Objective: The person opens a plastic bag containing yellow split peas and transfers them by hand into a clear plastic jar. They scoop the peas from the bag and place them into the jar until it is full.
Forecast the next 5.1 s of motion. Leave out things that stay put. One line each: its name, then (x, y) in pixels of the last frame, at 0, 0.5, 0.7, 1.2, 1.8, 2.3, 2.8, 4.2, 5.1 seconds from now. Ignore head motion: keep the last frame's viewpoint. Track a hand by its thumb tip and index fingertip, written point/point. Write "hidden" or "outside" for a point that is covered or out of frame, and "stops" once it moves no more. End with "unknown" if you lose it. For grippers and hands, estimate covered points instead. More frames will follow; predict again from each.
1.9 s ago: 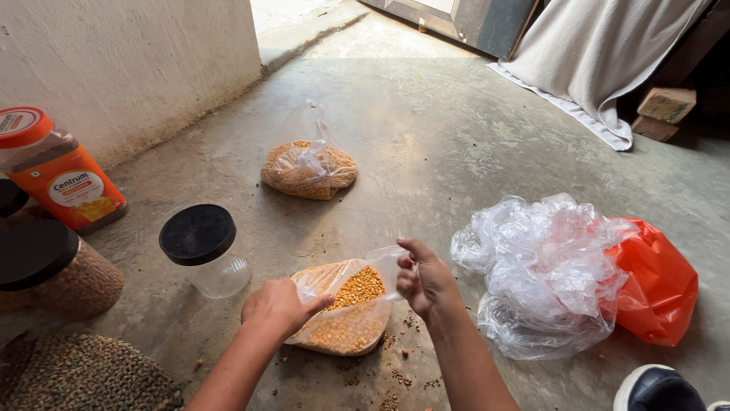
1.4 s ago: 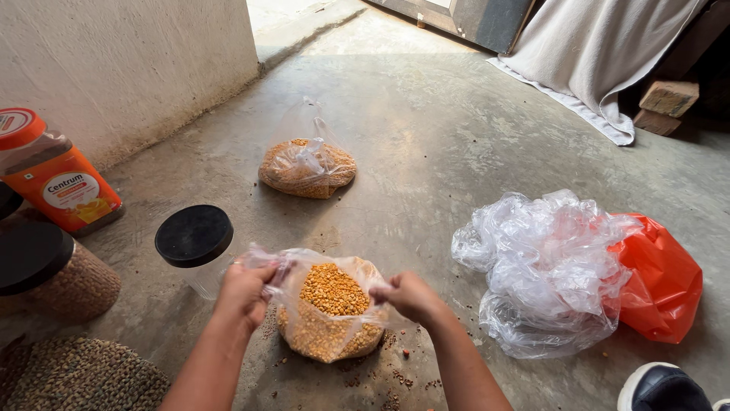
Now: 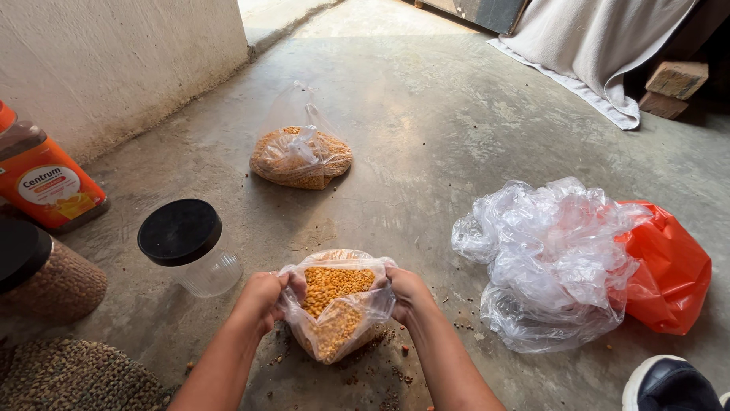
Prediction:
left hand: (284, 272)/(296, 280) (293, 269)/(273, 257) (322, 265)/(321, 240) (304, 322)/(319, 272) (305, 339)/(305, 325) (317, 303)/(315, 304) (332, 292)/(334, 285) (297, 323)/(301, 317) (293, 327)/(295, 327)
right hand: (390, 264)/(379, 269) (381, 266)/(401, 249) (383, 265)/(408, 228) (388, 301)/(373, 277) (347, 303)/(341, 294) (349, 293)/(351, 288) (353, 291)/(356, 285) (343, 285)/(335, 281) (349, 335)/(344, 324)

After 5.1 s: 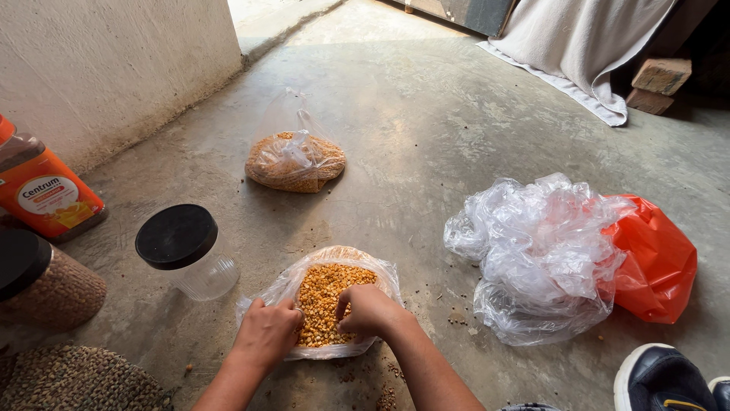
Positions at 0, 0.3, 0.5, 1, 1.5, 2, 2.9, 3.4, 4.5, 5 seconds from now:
clear plastic bag of yellow split peas: (326, 303) (327, 303) (327, 303) (330, 311) (330, 311) (320, 302) (337, 305) (339, 302) (333, 299) (338, 286)
left hand: (291, 326)/(292, 327) (286, 322)/(282, 328) (285, 321)/(286, 328) (344, 294)/(342, 283) (288, 314)/(301, 282) (295, 348)/(296, 258) (303, 273)/(299, 280) (293, 264)/(299, 268) (307, 241)/(302, 245) (308, 242)/(311, 254)
right hand: (345, 333)/(340, 322) (344, 334)/(340, 321) (344, 333)/(341, 321) (335, 281)/(331, 286) (406, 272)/(401, 253) (320, 347)/(332, 241) (388, 259)/(389, 265) (382, 269)/(375, 263) (368, 254)/(366, 271) (381, 227)/(373, 238)

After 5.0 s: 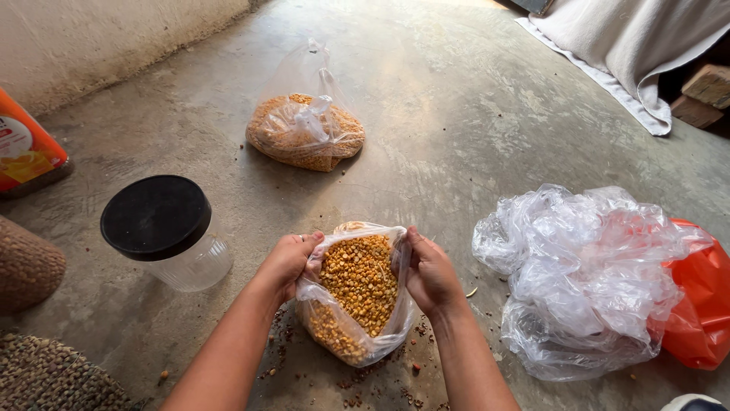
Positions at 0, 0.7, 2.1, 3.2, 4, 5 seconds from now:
clear plastic bag of yellow split peas: (356, 292) (351, 302) (326, 330) stops
clear ribbed plastic jar: (182, 255) (182, 255) (182, 255) (180, 260) (205, 285) (191, 295)
black round jar lid: (156, 217) (156, 217) (156, 217) (174, 238) (212, 281) (198, 297)
left hand: (322, 233)/(324, 248) (328, 301)/(329, 263) (61, 320)/(9, 278) (146, 318)/(51, 248) (167, 371)/(127, 245) (157, 382)/(150, 253)
right hand: (414, 228)/(404, 240) (377, 278)/(373, 265) (92, 349)/(82, 249) (88, 316)/(101, 212) (97, 348)/(158, 240) (118, 397)/(91, 282)

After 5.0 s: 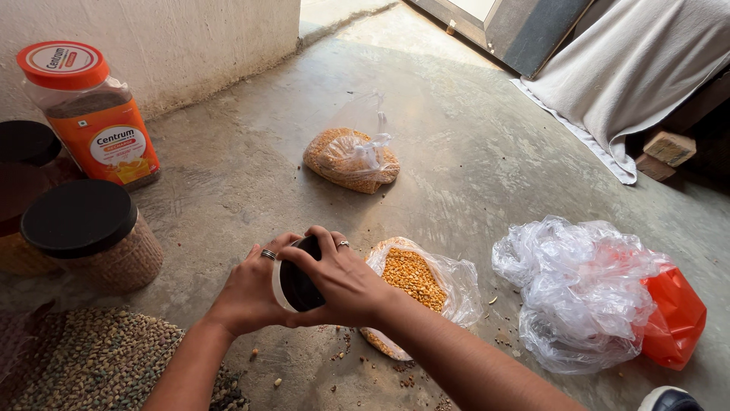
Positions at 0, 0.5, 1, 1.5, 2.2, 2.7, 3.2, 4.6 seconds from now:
clear ribbed plastic jar: (281, 280) (287, 280) (322, 277) (307, 284) (312, 263) (321, 273) (323, 266) (347, 272)
black round jar lid: (308, 275) (316, 274) (346, 271) (333, 280) (336, 256) (348, 269) (354, 258) (440, 240)
left hand: (309, 324)/(298, 234) (315, 325)/(303, 232) (352, 318)/(333, 229) (335, 323)/(310, 245) (334, 312)/(311, 225) (334, 314)/(330, 224) (342, 301)/(330, 216) (344, 316)/(337, 238)
right hand: (289, 329)/(280, 247) (306, 319)/(309, 237) (331, 320)/(348, 227) (323, 334)/(331, 238) (331, 299)/(332, 215) (365, 317)/(319, 253) (343, 318)/(336, 225) (429, 268)/(436, 216)

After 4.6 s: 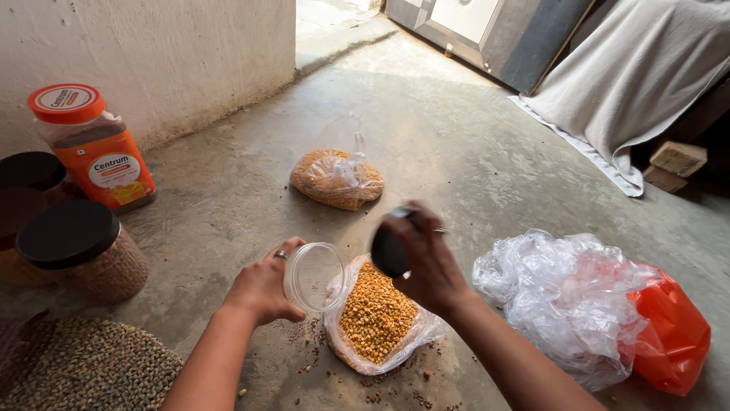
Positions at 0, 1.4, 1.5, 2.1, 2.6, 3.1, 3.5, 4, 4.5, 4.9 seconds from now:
clear ribbed plastic jar: (310, 277) (311, 266) (314, 269) (328, 270) (330, 270) (332, 279) (331, 280) (329, 272) (332, 250) (332, 245)
black round jar lid: (392, 245) (457, 289) stops
left hand: (304, 319)/(301, 245) (328, 305)/(281, 231) (326, 309)/(288, 230) (326, 312)/(318, 229) (332, 315)/(319, 235) (330, 324)/(331, 239) (327, 325)/(330, 240) (332, 312)/(319, 234) (336, 286)/(313, 214) (340, 280)/(315, 211)
right hand: (387, 273)/(384, 221) (391, 274)/(401, 261) (371, 286)/(383, 266) (367, 284)/(376, 290) (409, 244)/(395, 273) (393, 228)/(376, 250) (374, 235)/(364, 258) (389, 227)/(374, 243) (382, 326)/(396, 289) (378, 290)/(381, 273)

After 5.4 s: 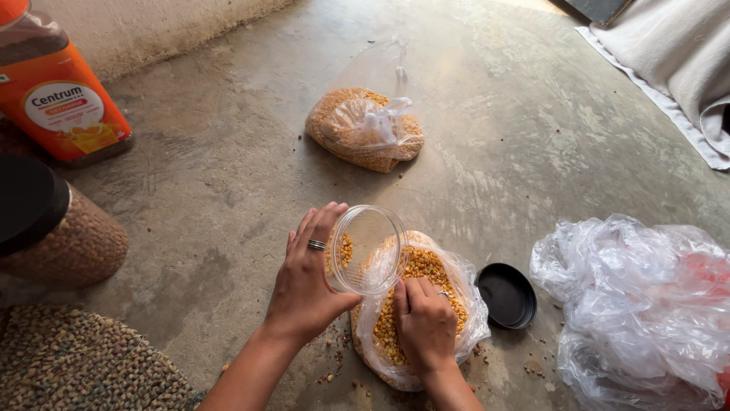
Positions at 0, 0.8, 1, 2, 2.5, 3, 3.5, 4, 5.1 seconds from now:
clear ribbed plastic jar: (362, 251) (384, 273) (389, 290) (363, 257) (361, 246) (364, 248) (369, 253) (388, 282) (370, 256)
left hand: (364, 297)/(342, 206) (380, 315)/(372, 225) (385, 321)/(399, 239) (373, 304)/(347, 210) (366, 294)/(339, 200) (368, 293)/(341, 202) (370, 301)/(348, 206) (372, 317)/(385, 224) (371, 304)/(352, 208)
right hand: (399, 283)/(405, 291) (481, 236)/(481, 260) (474, 239)/(467, 267) (417, 261)/(417, 247) (416, 322)/(413, 272) (395, 282)/(399, 280) (437, 250)/(422, 285) (470, 231)/(460, 265) (415, 328)/(421, 298)

